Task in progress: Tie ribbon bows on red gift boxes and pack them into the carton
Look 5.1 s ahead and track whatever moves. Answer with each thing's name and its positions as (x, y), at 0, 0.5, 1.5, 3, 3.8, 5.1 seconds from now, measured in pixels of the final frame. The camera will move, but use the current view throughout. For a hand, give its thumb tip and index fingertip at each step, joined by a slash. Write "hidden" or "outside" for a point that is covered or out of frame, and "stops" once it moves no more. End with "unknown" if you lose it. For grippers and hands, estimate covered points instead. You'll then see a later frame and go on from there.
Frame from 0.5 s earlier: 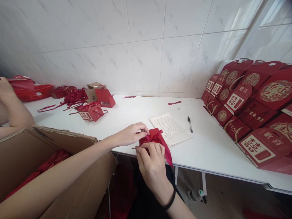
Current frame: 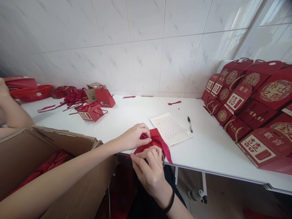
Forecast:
red gift box with ribbon bow and gold handle: (151, 145) (151, 150) (150, 151) stops
right hand: (135, 156)/(131, 157) (159, 139)/(161, 141) (160, 137)/(157, 137) (154, 132)/(153, 132) (153, 136)/(152, 135) (154, 140)/(154, 134)

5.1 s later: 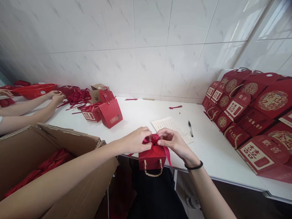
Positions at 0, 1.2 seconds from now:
right hand: (157, 142)/(157, 137) (164, 155)/(171, 166)

